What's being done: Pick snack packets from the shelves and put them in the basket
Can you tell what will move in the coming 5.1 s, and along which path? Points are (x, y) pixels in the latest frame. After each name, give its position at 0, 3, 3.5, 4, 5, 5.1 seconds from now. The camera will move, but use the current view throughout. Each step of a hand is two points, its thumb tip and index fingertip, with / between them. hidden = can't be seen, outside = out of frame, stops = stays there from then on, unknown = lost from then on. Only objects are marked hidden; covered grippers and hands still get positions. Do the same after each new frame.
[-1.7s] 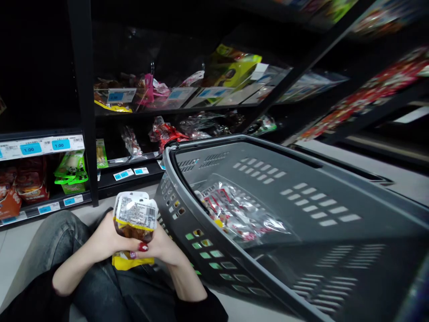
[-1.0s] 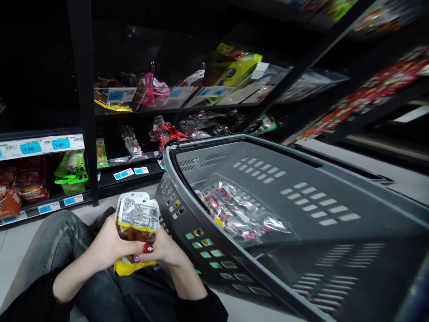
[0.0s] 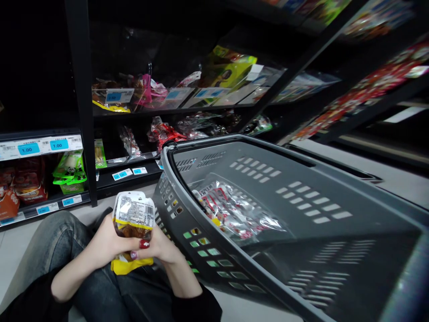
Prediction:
bunch of yellow-edged clear snack packets: (133, 231) (134, 216) (141, 225) (138, 221) (137, 214) (134, 215)
left hand: (145, 241)/(146, 222) (129, 245)/(123, 253) (129, 221)/(162, 242) (134, 231)/(145, 225) (127, 224)/(116, 223) (126, 216)/(119, 205)
right hand: (129, 257)/(124, 217) (133, 216)/(134, 204) unknown

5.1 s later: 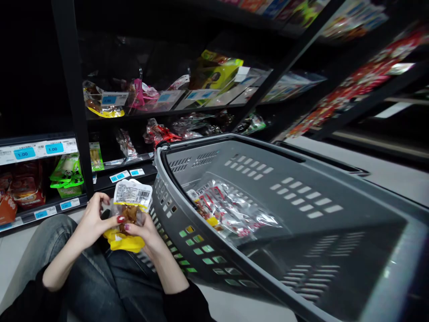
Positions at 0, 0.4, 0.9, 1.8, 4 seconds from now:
bunch of yellow-edged clear snack packets: (130, 216) (126, 218) (125, 218) (125, 218) (123, 223)
single yellow-edged clear snack packet: (107, 107) (107, 107) (107, 107) (107, 107) (110, 120)
left hand: (121, 217)/(115, 207) (127, 217)/(125, 202) (125, 214)/(124, 204) (125, 213)/(123, 205) (109, 130)/(115, 119)

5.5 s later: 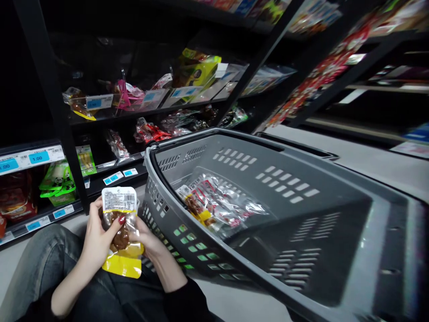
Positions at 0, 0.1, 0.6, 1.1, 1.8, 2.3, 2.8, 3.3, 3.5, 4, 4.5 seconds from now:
bunch of yellow-edged clear snack packets: (122, 229) (123, 229) (120, 227) (118, 220) (116, 222) (116, 223) (115, 222) (114, 220) (113, 221) (115, 220) (114, 224)
right hand: (124, 234)/(120, 213) (130, 229)/(122, 216) (121, 235)/(118, 215) (120, 219)/(127, 192) (117, 218)/(117, 199) (118, 218)/(118, 198) (118, 218)/(128, 206) (120, 214)/(125, 205) (119, 216)/(124, 209) (121, 215)/(127, 209) (119, 220)/(125, 214)

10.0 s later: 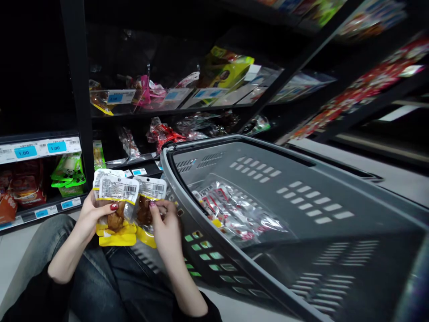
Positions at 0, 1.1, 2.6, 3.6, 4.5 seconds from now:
left hand: (118, 203)/(109, 188) (125, 208)/(116, 194) (124, 206)/(116, 191) (117, 200)/(115, 193) (121, 208)/(112, 191)
right hand: (151, 203)/(155, 205) (126, 218)/(131, 201) (125, 216)/(129, 201) (126, 214)/(130, 200) (147, 202)/(143, 201)

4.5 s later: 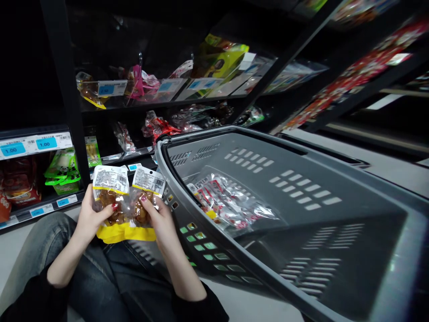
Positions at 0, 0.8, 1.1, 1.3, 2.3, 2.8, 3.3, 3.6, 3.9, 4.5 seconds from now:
left hand: (115, 203)/(106, 187) (111, 215)/(104, 188) (117, 215)/(108, 189) (121, 214)/(107, 188) (123, 219)/(120, 194) (123, 227)/(123, 203) (123, 226)/(123, 202) (124, 225)/(122, 200) (124, 224)/(122, 200) (120, 213)/(115, 194)
right hand: (141, 196)/(137, 195) (142, 199)/(142, 198) (134, 198)/(129, 196) (141, 203)/(129, 191) (116, 230)/(119, 200) (116, 231)/(118, 200) (117, 230)/(119, 199) (117, 230)/(118, 199) (117, 229)/(118, 199) (113, 221)/(137, 193)

